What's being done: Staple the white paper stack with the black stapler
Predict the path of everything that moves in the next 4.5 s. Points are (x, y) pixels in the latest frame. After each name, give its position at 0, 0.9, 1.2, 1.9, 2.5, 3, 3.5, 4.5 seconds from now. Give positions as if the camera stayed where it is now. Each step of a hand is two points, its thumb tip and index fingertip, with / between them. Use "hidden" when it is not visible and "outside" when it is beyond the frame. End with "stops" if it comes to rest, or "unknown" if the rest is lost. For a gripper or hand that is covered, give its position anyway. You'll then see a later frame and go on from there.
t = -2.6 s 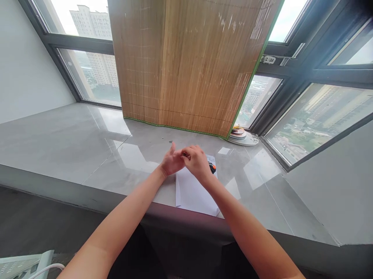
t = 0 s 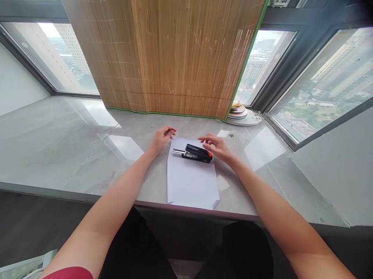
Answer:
black stapler: (198, 153) (199, 149) (199, 150) (199, 150) (202, 150) (205, 151) (201, 151) (221, 136)
small strip of staples: hidden (174, 139) (182, 144) hidden hidden hidden hidden hidden
left hand: (176, 132)/(177, 132) (184, 141)/(183, 138) (186, 149)/(187, 143) (185, 152)/(188, 142) (178, 150)/(181, 142) (183, 152)/(184, 142) (186, 156)/(186, 146) (189, 142)/(189, 141)
right hand: (202, 145)/(198, 141) (197, 152)/(197, 151) (198, 153)/(198, 151) (198, 153)/(197, 150) (198, 153)/(198, 151) (199, 153)/(197, 150) (196, 155)/(195, 152) (219, 136)/(219, 131)

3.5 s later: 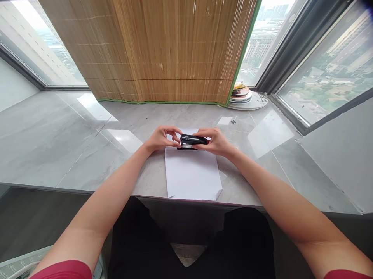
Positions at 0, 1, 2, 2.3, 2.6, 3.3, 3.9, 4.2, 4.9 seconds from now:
black stapler: (192, 142) (219, 123) (220, 128) (221, 128) (218, 128) (217, 128) (213, 127) (211, 127) (209, 128)
left hand: (182, 147)/(182, 136) (185, 132)/(185, 131) (196, 134)/(194, 129) (198, 135)/(202, 133) (202, 139)/(209, 137) (199, 139)/(213, 136) (204, 146)/(210, 138) stops
right hand: (192, 146)/(192, 142) (219, 123)/(219, 118) (221, 130)/(218, 125) (221, 129)/(217, 125) (216, 127)/(212, 123) (216, 128)/(211, 124) (213, 127)/(206, 123) (212, 127)/(204, 123) (211, 128)/(203, 125)

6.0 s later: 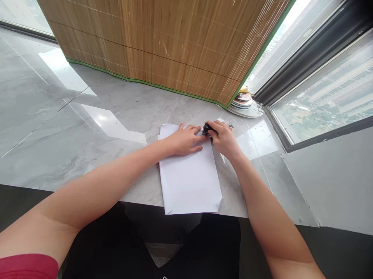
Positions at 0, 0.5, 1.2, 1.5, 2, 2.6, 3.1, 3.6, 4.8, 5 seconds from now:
black stapler: (208, 129) (207, 130) (215, 127) (218, 125) (217, 126) (215, 124) (193, 141) (193, 141) (231, 143) (231, 143)
white paper stack: (189, 168) (189, 168) (189, 168) (189, 168) (189, 168) (189, 168) (189, 168) (189, 168) (227, 166) (226, 166)
left hand: (202, 148)/(207, 140) (201, 148)/(207, 140) (199, 146)/(206, 140) (199, 147)/(203, 135) (199, 147)/(202, 135) (197, 131)/(198, 124) (167, 110)/(170, 115) (166, 112)/(168, 116) (164, 106)/(168, 116) (164, 105)/(167, 117)
right hand: (211, 131)/(202, 127) (211, 131)/(203, 130) (220, 130)/(213, 119) (221, 129)/(219, 118) (220, 130)/(220, 118) (212, 127)/(217, 127) (208, 128)/(206, 135) (245, 120)/(244, 129) (230, 151)/(224, 137) (232, 149)/(228, 136)

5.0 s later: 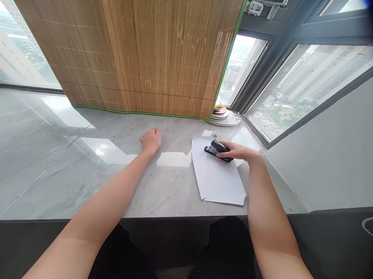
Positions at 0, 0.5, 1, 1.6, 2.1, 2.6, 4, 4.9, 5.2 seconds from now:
black stapler: (219, 150) (220, 151) (220, 151) (220, 151) (214, 150) (165, 149) (143, 155) stops
white paper stack: (217, 171) (217, 171) (217, 171) (217, 171) (208, 170) (159, 172) (132, 175) stops
left hand: (156, 129)/(160, 137) (156, 129)/(160, 138) (156, 129)/(159, 138) (156, 135)/(158, 139) (108, 150)/(107, 143) (107, 150)/(106, 144) (113, 152)/(116, 146) (91, 159)/(86, 150) (88, 160)/(85, 152)
right hand: (218, 155)/(214, 145) (234, 130)/(240, 137) (227, 131)/(232, 136) (214, 139)/(213, 138) (211, 140)/(206, 137) (162, 138)/(155, 136) (237, 143)/(242, 152) (233, 144)/(238, 154) (231, 144)/(236, 154)

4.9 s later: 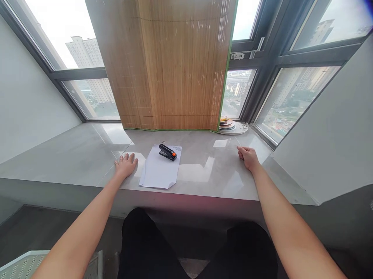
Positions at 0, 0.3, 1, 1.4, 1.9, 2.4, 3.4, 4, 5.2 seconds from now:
black stapler: (168, 153) (168, 153) (168, 153) (193, 153) (192, 152) (192, 154) stops
white paper stack: (161, 167) (161, 167) (168, 166) (190, 167) stops
left hand: (136, 158)/(133, 153) (136, 158)/(133, 154) (172, 165)/(162, 157) (195, 166)/(182, 157) (191, 164)/(182, 158) (179, 165)/(177, 157) (180, 165)/(177, 159) (180, 166)/(173, 151) (179, 166)/(178, 158)
right hand: (236, 147)/(243, 155) (235, 147)/(240, 155) (231, 150)/(239, 157) (226, 156)/(226, 161) (196, 155)/(198, 150) (199, 156)/(198, 152) (209, 162)/(204, 156) (209, 165)/(204, 166) (210, 163)/(206, 164)

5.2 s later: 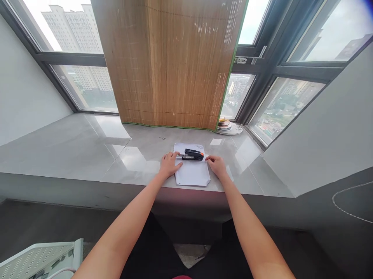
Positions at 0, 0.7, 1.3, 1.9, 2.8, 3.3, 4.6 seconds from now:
black stapler: (193, 155) (193, 155) (193, 155) (193, 155) (195, 152) (185, 155) (188, 155)
left hand: (181, 163)/(180, 155) (181, 163)/(178, 154) (180, 161)/(177, 154) (180, 162)/(177, 154) (177, 155)/(173, 149) (169, 152)/(175, 147) (186, 155)/(188, 151)
right hand: (210, 161)/(206, 162) (210, 161)/(206, 162) (210, 159)/(206, 160) (208, 157)/(206, 157) (195, 157)/(195, 152) (193, 159)/(186, 158) (187, 161)/(184, 159)

